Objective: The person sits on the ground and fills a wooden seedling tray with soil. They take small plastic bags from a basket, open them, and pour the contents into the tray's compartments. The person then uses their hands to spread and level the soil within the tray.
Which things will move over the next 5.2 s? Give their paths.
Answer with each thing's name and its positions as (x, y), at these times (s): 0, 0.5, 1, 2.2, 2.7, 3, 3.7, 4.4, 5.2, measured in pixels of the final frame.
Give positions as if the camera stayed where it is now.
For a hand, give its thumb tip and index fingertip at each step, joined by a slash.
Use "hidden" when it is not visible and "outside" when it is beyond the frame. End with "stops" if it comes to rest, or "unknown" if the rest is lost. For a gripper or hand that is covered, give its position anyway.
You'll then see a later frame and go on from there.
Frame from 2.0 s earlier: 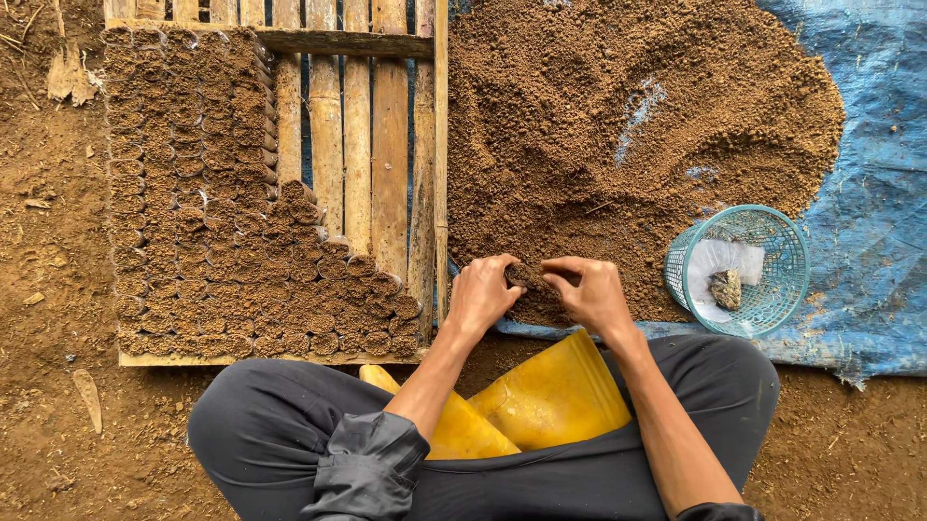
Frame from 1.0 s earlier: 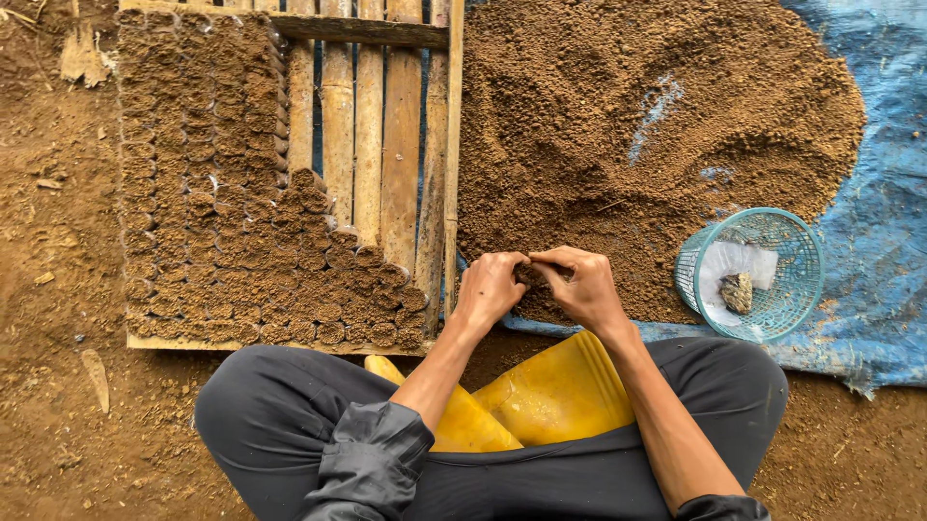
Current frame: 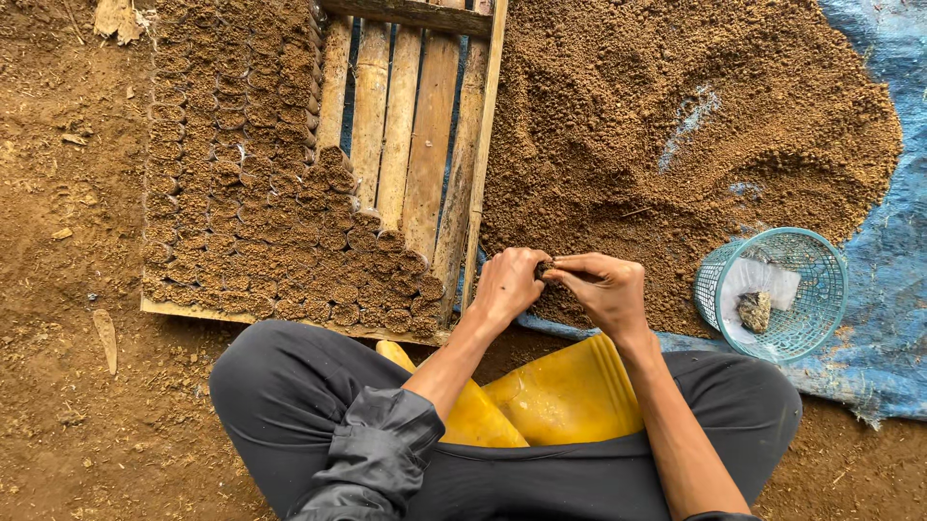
left hand: (535, 282)/(544, 267) (533, 282)/(543, 259) (536, 284)/(544, 262) (550, 262)/(545, 254) (542, 273)/(547, 256) (554, 261)/(529, 282) (528, 262)/(538, 255) (533, 287)/(546, 266) (554, 270)/(553, 266)
right hand: (552, 267)/(552, 261) (563, 264)/(557, 255) (561, 261)/(555, 253) (576, 276)/(566, 267) (559, 266)/(555, 248) (577, 261)/(568, 247) (569, 286)/(561, 278) (567, 269)/(559, 255) (567, 270)/(562, 265)

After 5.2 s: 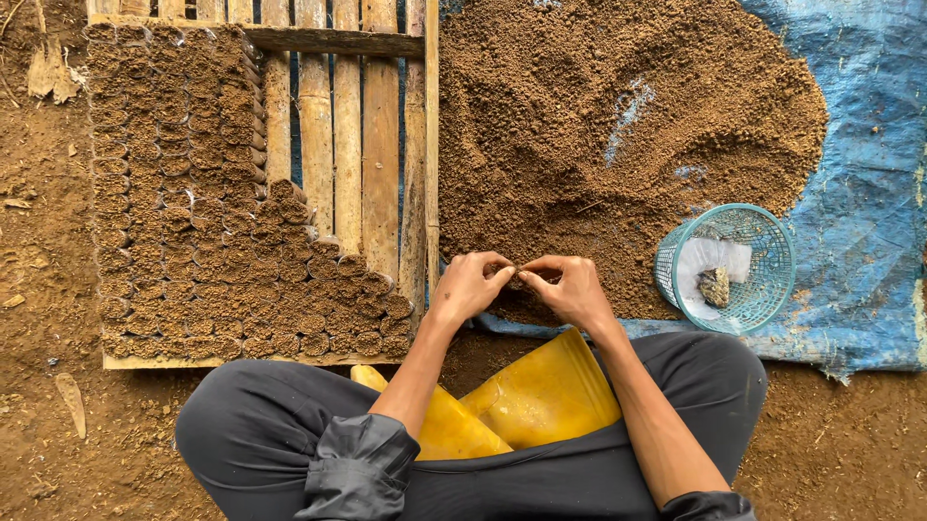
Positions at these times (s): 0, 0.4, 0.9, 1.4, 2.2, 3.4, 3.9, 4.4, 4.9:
left hand: (512, 273)/(513, 269) (519, 286)/(516, 268) (512, 300)/(522, 272) (510, 298)/(523, 269) (503, 294)/(514, 270) (508, 298)/(513, 268) stops
right hand: (526, 271)/(520, 267) (533, 269)/(526, 267) (539, 307)/(536, 278) (536, 272)/(533, 262) (512, 271)/(510, 261) (520, 272)/(514, 260) (516, 272)/(511, 262) (531, 278)/(514, 258) (519, 278)/(520, 268)

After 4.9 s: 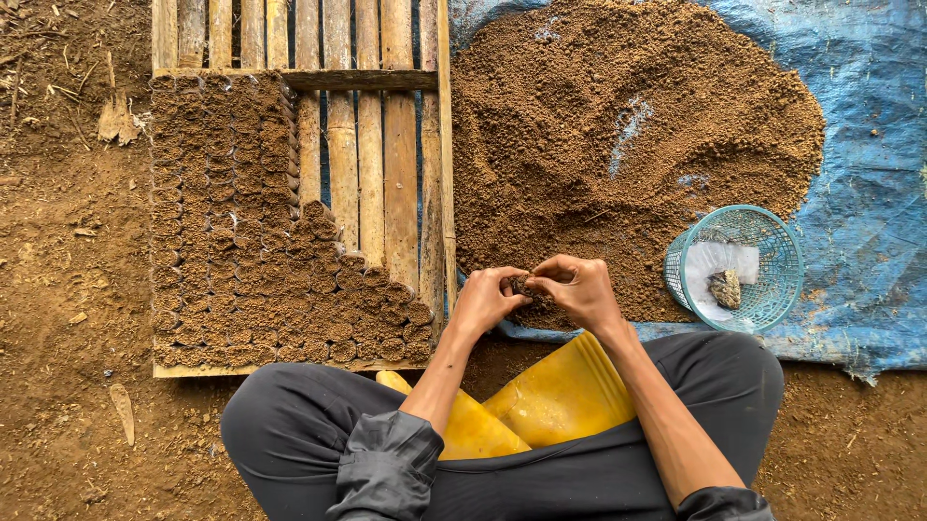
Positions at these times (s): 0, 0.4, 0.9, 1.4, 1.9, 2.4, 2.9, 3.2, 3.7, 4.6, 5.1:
left hand: (525, 305)/(529, 279) (524, 305)/(528, 280) (524, 304)/(527, 279) (520, 303)/(526, 279) (525, 302)/(534, 281) (523, 305)/(532, 279) (516, 303)/(530, 279) (519, 303)/(529, 278) (525, 306)/(533, 279) (532, 282)/(533, 280) (528, 295)/(531, 281)
right hand: (532, 282)/(533, 273) (525, 282)/(531, 280) (532, 273)/(526, 270) (529, 278)/(524, 273) (531, 290)/(520, 281) (554, 303)/(554, 273) (551, 304)/(546, 302) (547, 286)/(542, 277) (537, 284)/(528, 274) (542, 288)/(540, 281) (542, 284)/(538, 282)

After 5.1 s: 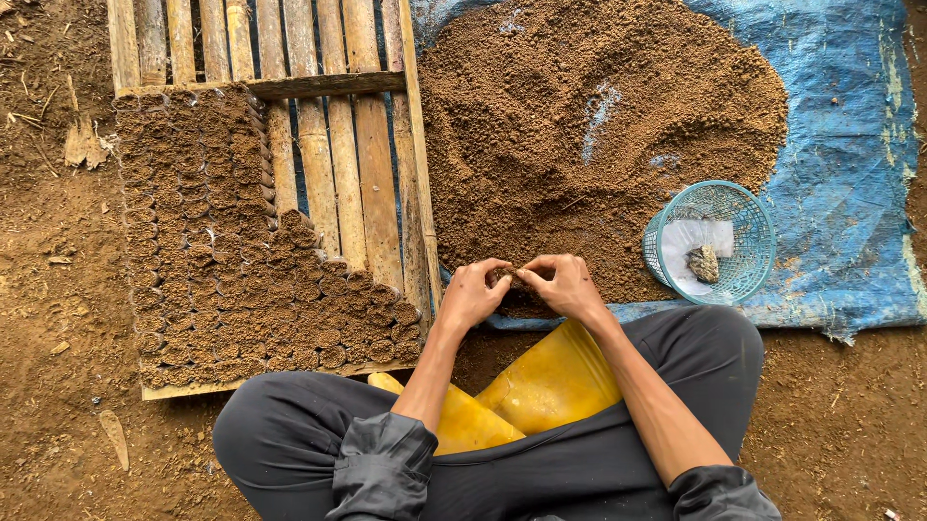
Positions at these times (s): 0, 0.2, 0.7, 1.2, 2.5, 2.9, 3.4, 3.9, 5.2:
small soil-filled plastic bag: (511, 281) (512, 284) (511, 285) (445, 230) (304, 213) (298, 214) (287, 219) stops
left hand: (509, 284)/(512, 271) (506, 277)/(498, 274) (502, 279)/(498, 290) (439, 237)/(439, 251) (275, 225)/(283, 228) (266, 225)/(270, 226) (253, 203)/(268, 200) (270, 215)/(279, 212) (292, 213)/(290, 211)
right hand: (523, 273)/(519, 271) (523, 271)/(518, 268) (522, 276)/(520, 272) (455, 224)/(453, 216) (312, 199)/(317, 201) (305, 203)/(308, 207) (297, 211)/(301, 211) (305, 211)/(290, 206) (329, 237)/(294, 207)

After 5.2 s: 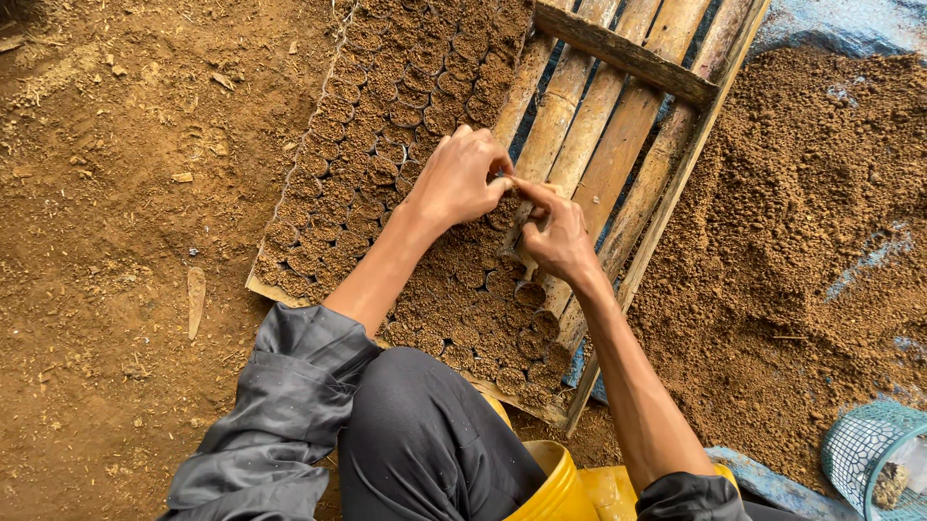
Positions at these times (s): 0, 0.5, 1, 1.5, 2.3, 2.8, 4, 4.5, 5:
left hand: (506, 183)/(504, 179) (495, 203)/(488, 141) (511, 166)/(520, 143) (521, 160)/(518, 146) (486, 181)/(460, 120) (483, 177)/(450, 116) (508, 190)/(506, 179) (507, 191)/(504, 178) (507, 190)/(506, 187)
right hand: (534, 235)/(514, 179) (538, 232)/(507, 175) (519, 225)/(516, 167) (529, 231)/(512, 175) (521, 161)/(481, 164) (512, 175)/(481, 160) (529, 211)/(522, 190) (525, 209)/(526, 195) (533, 202)/(530, 173)

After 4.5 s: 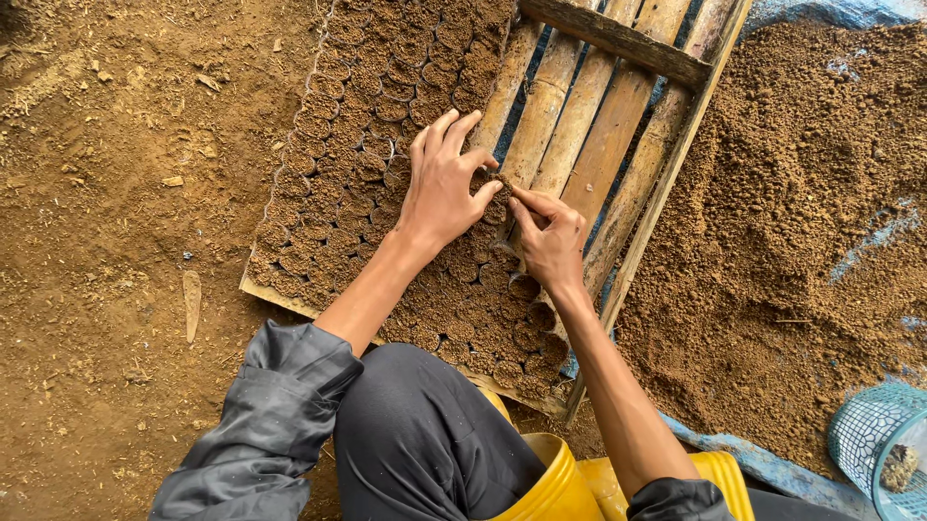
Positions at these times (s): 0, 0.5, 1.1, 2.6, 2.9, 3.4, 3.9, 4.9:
left hand: (495, 183)/(492, 171) (495, 182)/(494, 179) (499, 210)/(494, 186) (474, 183)/(480, 166) (488, 187)/(480, 151) (490, 208)/(456, 145) (482, 204)/(445, 138) (527, 209)/(555, 199)
right hand: (515, 201)/(515, 186) (521, 194)/(517, 165) (522, 215)/(501, 171) (526, 160)/(494, 163) (522, 164)/(502, 160) (512, 219)/(495, 159) (530, 217)/(494, 175) (577, 232)/(567, 218)

